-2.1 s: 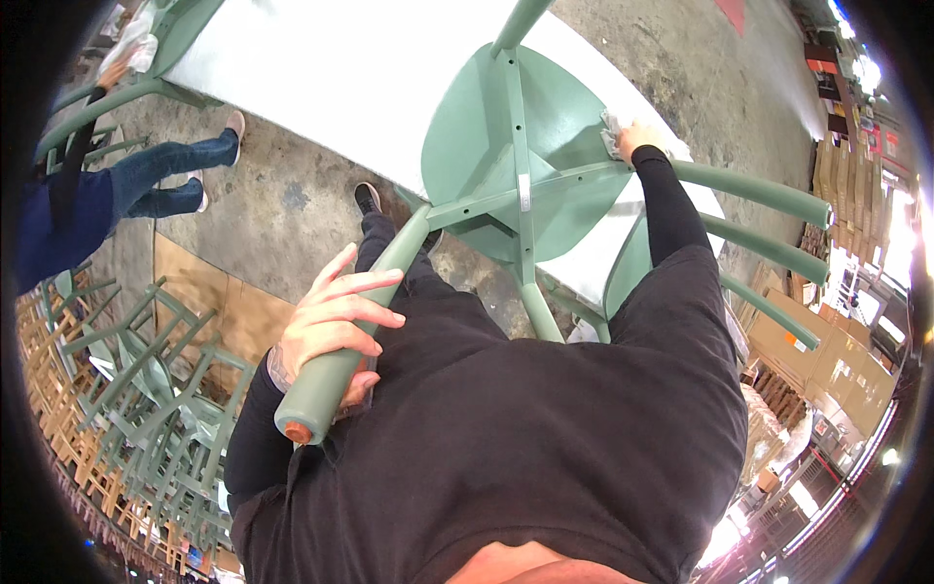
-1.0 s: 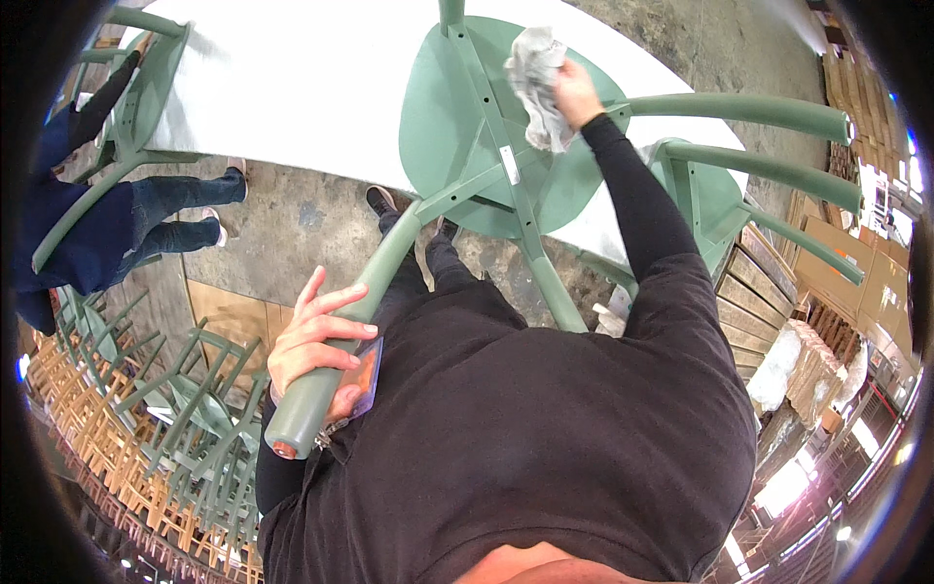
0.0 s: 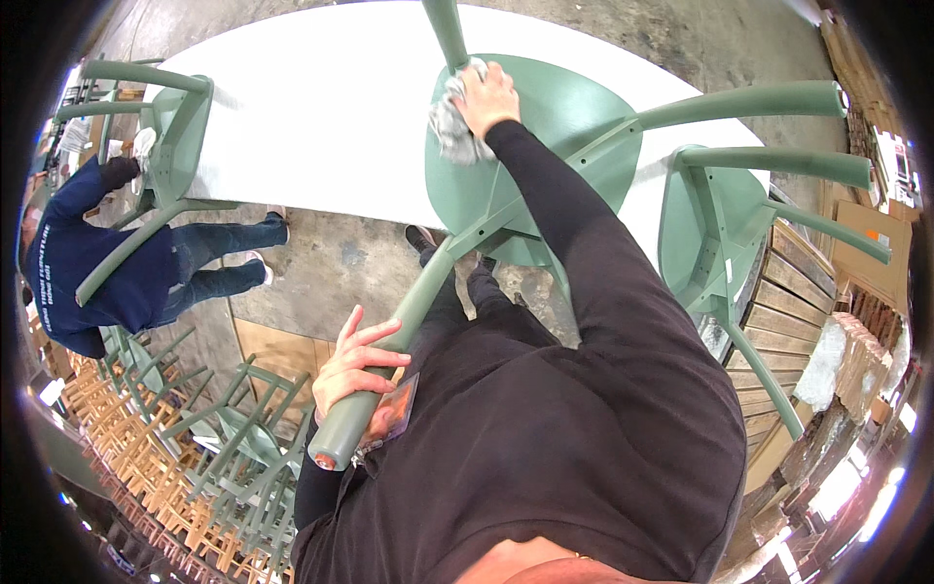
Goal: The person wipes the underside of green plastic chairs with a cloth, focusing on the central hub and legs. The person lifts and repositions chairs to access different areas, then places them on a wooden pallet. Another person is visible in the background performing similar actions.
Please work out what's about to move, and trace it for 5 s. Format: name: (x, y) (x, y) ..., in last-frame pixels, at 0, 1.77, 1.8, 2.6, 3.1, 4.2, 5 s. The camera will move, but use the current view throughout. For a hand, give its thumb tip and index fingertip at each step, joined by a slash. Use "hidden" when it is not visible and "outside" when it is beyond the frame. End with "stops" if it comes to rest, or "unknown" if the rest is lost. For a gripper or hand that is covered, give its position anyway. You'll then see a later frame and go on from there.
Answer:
green chair: (531, 158) (556, 204) (557, 203) (609, 173) (606, 153) (598, 156) (591, 157)
light gray cloth: (455, 120) (533, 175) (525, 184) (482, 70) (472, 59) (489, 92) (500, 88)
right hand: (460, 106)/(470, 80) (511, 220)/(519, 197) (501, 236)/(505, 212) (486, 97)/(476, 78) (489, 83)/(477, 74) (513, 123)/(493, 98) (486, 96)/(475, 89)

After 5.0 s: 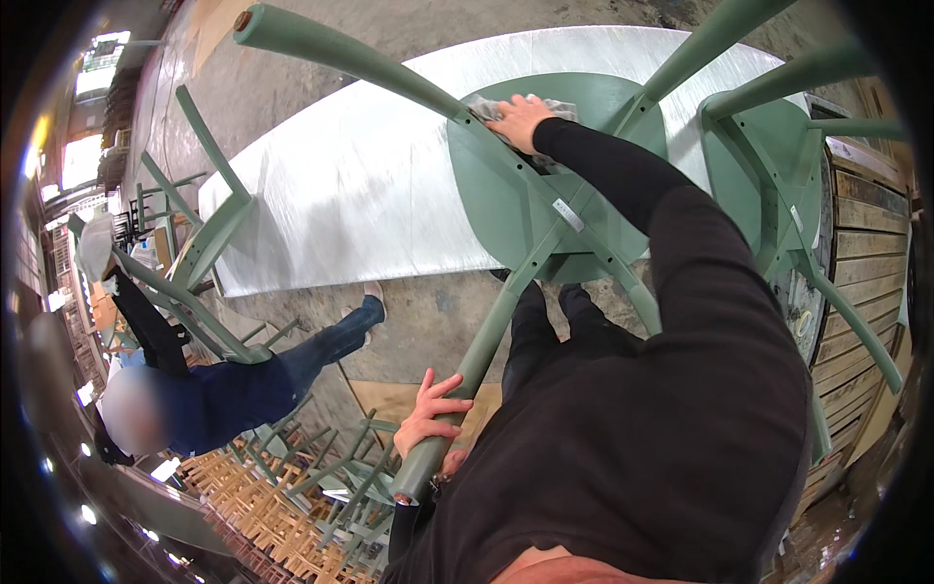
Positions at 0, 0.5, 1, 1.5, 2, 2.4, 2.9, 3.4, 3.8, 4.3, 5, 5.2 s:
green chair: (555, 190) (554, 190) (544, 210) (537, 214) (532, 217) (537, 212) (585, 221) (573, 189) (567, 179) stops
green chair: (762, 182) (762, 182) (762, 182) (762, 182) (762, 182) (762, 182) (762, 182) (762, 182) (762, 182) (765, 179) (778, 176) (796, 153)
light gray cloth: (511, 114) (533, 107) (561, 134) (532, 175) (537, 233) (498, 259) (394, 200) stops
left hand: (470, 448)/(456, 431) (469, 449)/(456, 429) (473, 445)/(458, 431) (476, 440)/(462, 430) (482, 428)/(467, 424) (490, 425)/(475, 416) (473, 394)/(466, 393) (481, 351)/(466, 321) (619, 377)/(615, 360) (690, 358)/(687, 348) (741, 344)/(711, 320) (747, 323)/(732, 307)
right hand: (497, 129)/(486, 125) (544, 109)/(523, 101) (564, 152)/(573, 131) (541, 194)/(523, 174) (522, 243)/(521, 228) (437, 238)/(440, 237) (432, 293)/(436, 256) (602, 445)/(606, 447) (706, 389)/(727, 370) (753, 338)/(777, 314) unknown

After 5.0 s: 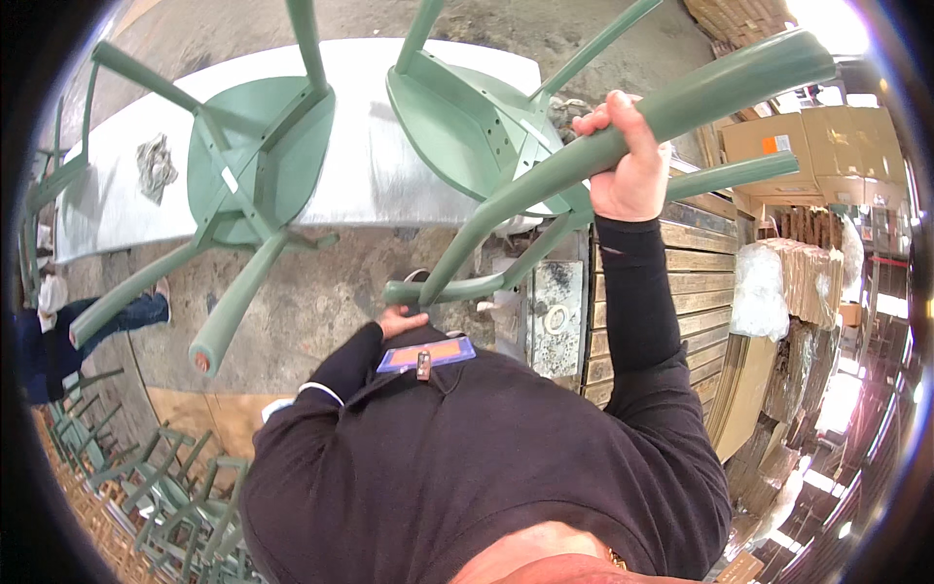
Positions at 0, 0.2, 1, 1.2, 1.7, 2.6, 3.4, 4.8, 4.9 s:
green chair: (482, 143) (502, 116) (763, 263) (780, 295) (757, 304) (765, 292) (769, 307) (770, 321) (770, 321)
left hand: (434, 312)/(412, 297) (431, 284)/(419, 273) (893, 335)/(892, 292) (860, 407)/(876, 388) (813, 379)/(828, 364) (824, 348)/(839, 340) (813, 361)/(828, 338) (511, 381)/(505, 374) (434, 400)/(422, 397)
right hand: (614, 99)/(613, 107) (707, 76)/(698, 88) (746, 408)/(744, 402) (697, 385)/(699, 379) (679, 341)/(684, 332) (687, 331)/(681, 322) (725, 318)/(735, 325) (528, 464)/(523, 471) (535, 458)/(529, 467)

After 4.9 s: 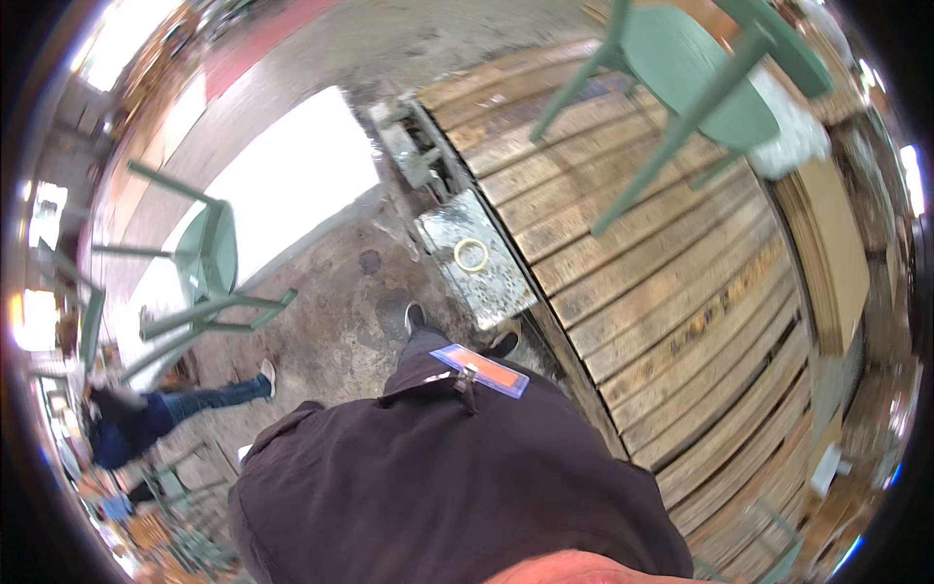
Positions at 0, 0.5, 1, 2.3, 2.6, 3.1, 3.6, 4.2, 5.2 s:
green chair: (206, 258) (206, 258) (206, 258) (261, 210) (288, 192) (301, 181) (294, 179) (285, 189) (285, 189)
left hand: (350, 384)/(344, 386) (357, 355)/(358, 360) (181, 391)/(193, 381) (195, 309)/(217, 295) (219, 277)/(242, 267) (241, 267)/(261, 254) (250, 280)/(270, 275) (252, 434)/(260, 438) (165, 367)/(172, 369)
right hand: (558, 431)/(560, 444) (484, 214)/(497, 239) (293, 279)/(306, 282) (310, 231)/(317, 238) (342, 210)/(346, 220) (359, 200)/(360, 213) (393, 193)/(380, 217) (302, 319)/(309, 303) (273, 317)/(284, 309)

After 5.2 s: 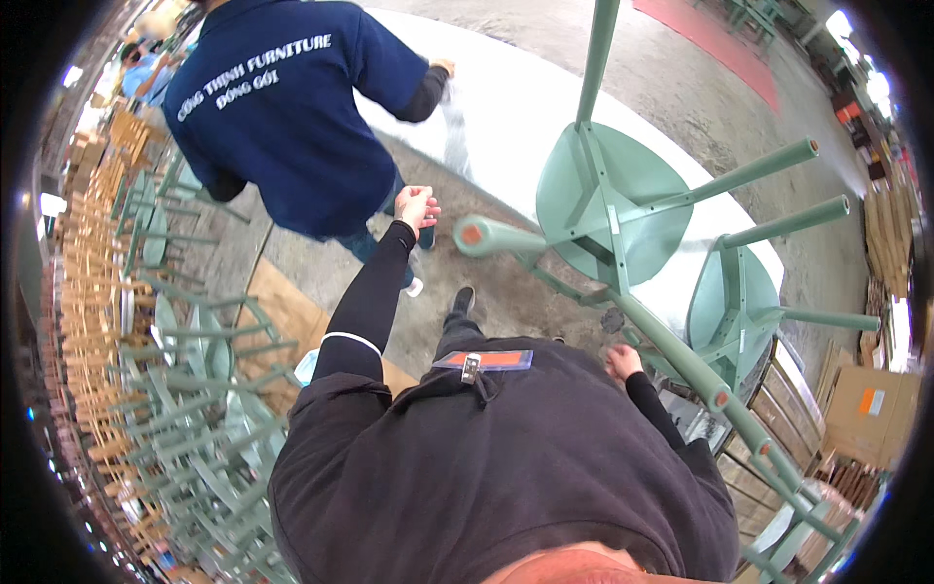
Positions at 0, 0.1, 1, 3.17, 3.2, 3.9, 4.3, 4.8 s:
green chair: (613, 204) (613, 204) (605, 203) hidden hidden (644, 207) (637, 207) (631, 211)
light gray cloth: (469, 89) (469, 89) (469, 89) (506, 239) (517, 242) (513, 231) (539, 229) (673, 392)
left hand: (433, 182)/(428, 187) (442, 156)/(429, 161) (500, 261)/(528, 225) unknown
right hand: (604, 349)/(608, 345) (592, 352)/(596, 352) (585, 266)/(620, 258) (493, 258)/(510, 224) (499, 258)/(515, 224) (504, 254)/(515, 218) (522, 235)/(542, 222) (635, 384)/(660, 375)

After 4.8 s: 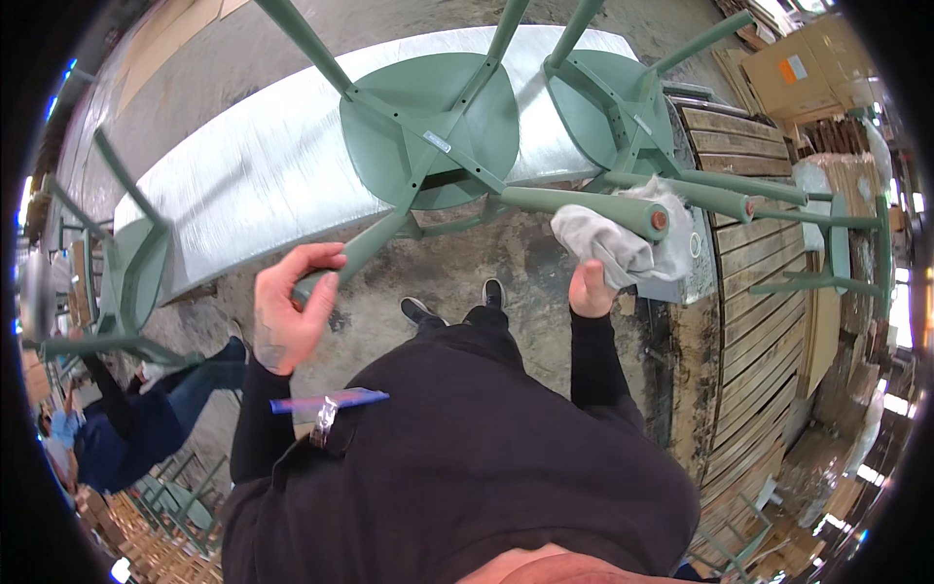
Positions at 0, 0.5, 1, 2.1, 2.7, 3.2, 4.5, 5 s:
green chair: (430, 134) (474, 128) (478, 126) (424, 93) (434, 96) (418, 91) (375, 94) (363, 96)
light gray cloth: (620, 241) (559, 200) (541, 203) outside outside (396, 7) (397, 52) (414, 133)
left hand: (326, 276)/(335, 248) (308, 278)/(320, 251) (308, 281)/(319, 254) (335, 302)/(356, 282) (328, 328)/(347, 302) (335, 319)/(355, 294) (340, 311)/(351, 281) (342, 309)/(348, 273)
right hand: (584, 257)/(598, 227) (541, 211)/(539, 196) (538, 202)/(528, 188) outside outside (380, 32)/(385, 15) (406, 42)/(401, 37) (426, 171)/(418, 144)

